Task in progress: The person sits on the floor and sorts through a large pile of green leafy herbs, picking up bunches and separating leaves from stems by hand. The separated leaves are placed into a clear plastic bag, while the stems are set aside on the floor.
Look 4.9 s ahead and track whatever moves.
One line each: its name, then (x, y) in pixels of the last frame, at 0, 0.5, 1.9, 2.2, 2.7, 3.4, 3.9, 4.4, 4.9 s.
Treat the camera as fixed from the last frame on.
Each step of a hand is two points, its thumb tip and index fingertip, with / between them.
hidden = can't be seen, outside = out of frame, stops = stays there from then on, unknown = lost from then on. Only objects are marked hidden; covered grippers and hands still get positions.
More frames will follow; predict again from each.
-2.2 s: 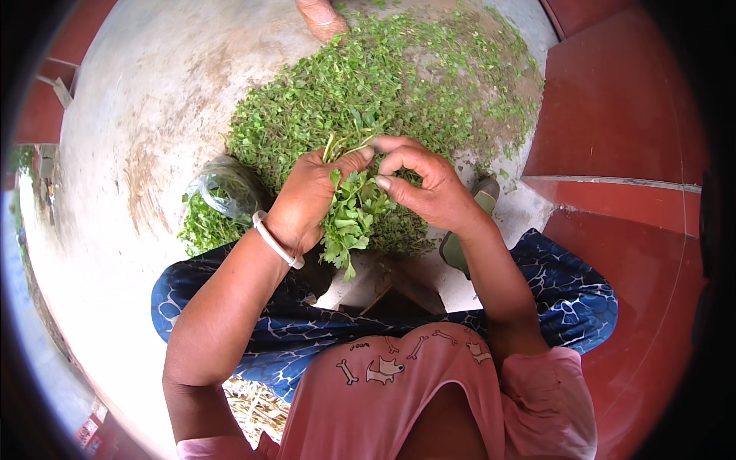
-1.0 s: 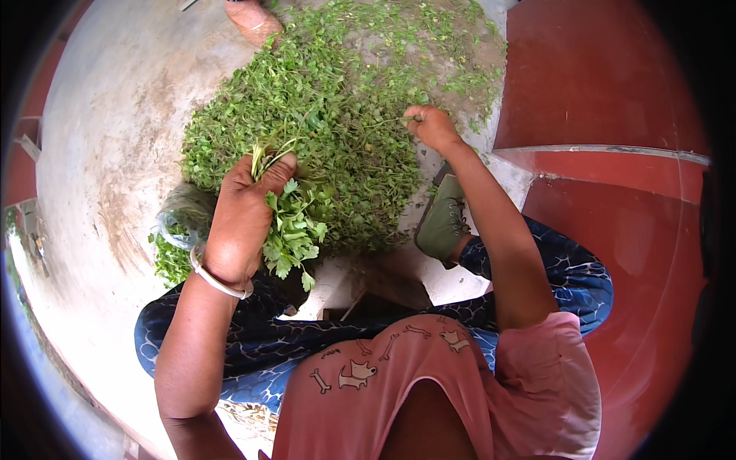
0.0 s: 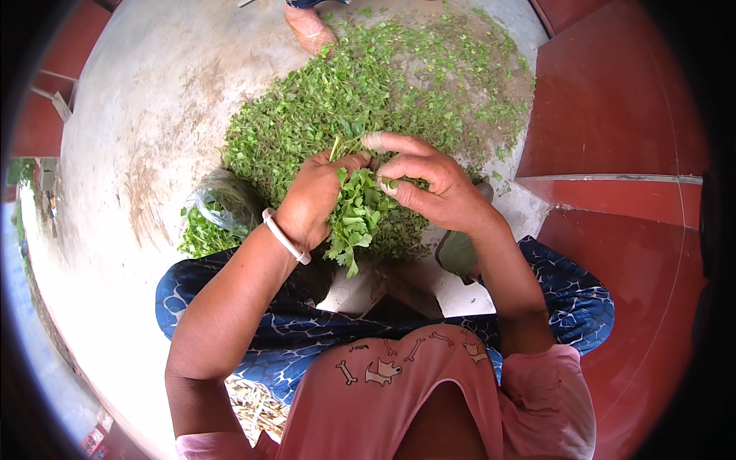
bunch of green leafy herbs: (354, 205) (345, 193) (220, 218) (155, 206) (139, 262) (197, 236) (204, 234) hidden hidden
left hand: (363, 157)/(372, 158) (358, 143)/(357, 136) (205, 136)/(238, 131) (139, 149)/(153, 141) (119, 254)/(124, 250) (217, 244)/(207, 236) (221, 240)/(205, 235) (221, 258)/(194, 248) (201, 252)/(193, 241)
right hand: (394, 191)/(383, 178) (383, 192)/(374, 177) (397, 99)/(375, 113) (353, 142)/(345, 152) (346, 192)/(340, 199) (334, 222)/(329, 217) (259, 264)/(249, 253) (246, 270)/(211, 265) (236, 263)/(216, 253)

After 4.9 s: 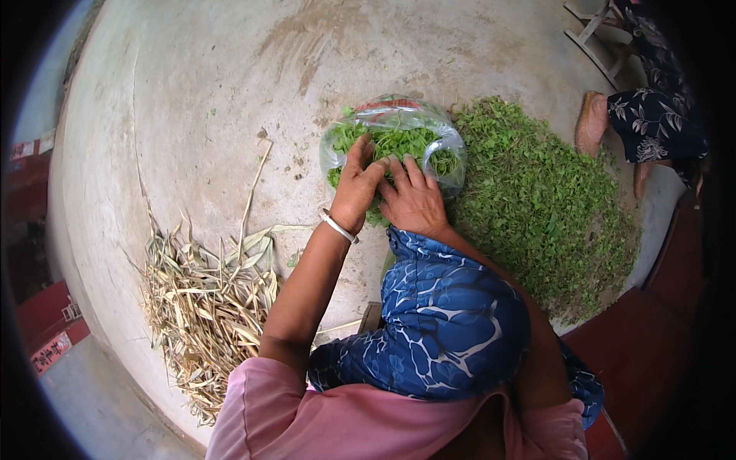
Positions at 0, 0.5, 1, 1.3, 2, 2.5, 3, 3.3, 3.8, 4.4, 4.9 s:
small green herb leaf: hidden hidden hidden hidden hidden hidden hidden (391, 83) (391, 83) (387, 110) (383, 134)
left hand: (384, 163)/(368, 136) (342, 171)/(336, 157) (357, 125)/(352, 113) (365, 141)/(363, 136) (339, 154)/(342, 141) (363, 183)/(361, 184) (356, 191)/(360, 199) (363, 201)/(364, 209) (309, 148)/(308, 169) (378, 94)/(368, 86) (376, 142)/(379, 133)
right hand: (382, 201)/(377, 173) (384, 189)/(377, 163) (382, 188)/(376, 161) (387, 179)/(381, 154) (394, 171)/(382, 150) (392, 174)/(379, 151) (377, 154)/(368, 139) (392, 179)/(384, 154) (457, 201)/(483, 167) (458, 207)/(463, 194) (451, 195)/(448, 189)

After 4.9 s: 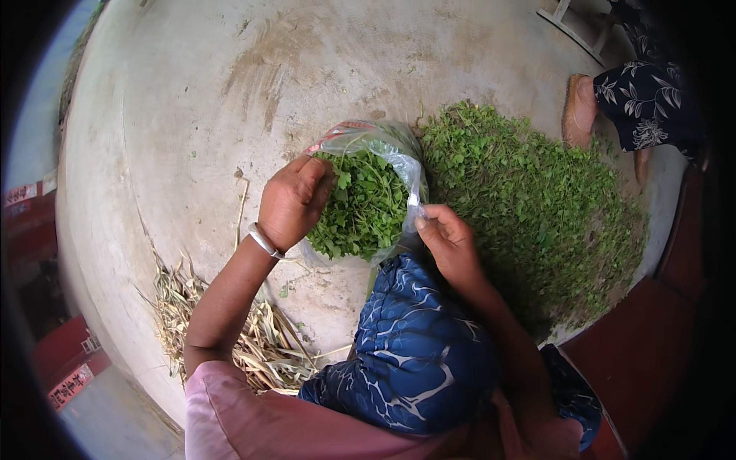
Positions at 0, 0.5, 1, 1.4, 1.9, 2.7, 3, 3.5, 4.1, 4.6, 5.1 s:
clear plastic bag of herbs: (359, 193) (360, 186) (360, 186) (360, 186) (358, 190) (358, 190) (356, 191) (391, 49) (465, 5) (505, 22) (568, 104)
left hand: (327, 182)/(327, 173) (358, 212)/(368, 185) (377, 221)/(377, 184) (351, 236)/(335, 197) (340, 224)/(321, 210) (371, 167)/(368, 170) (284, 101)/(292, 101) outside outside outside (338, 223)/(336, 213)
right hand: (416, 225)/(414, 218) (476, 213)/(477, 189) unknown

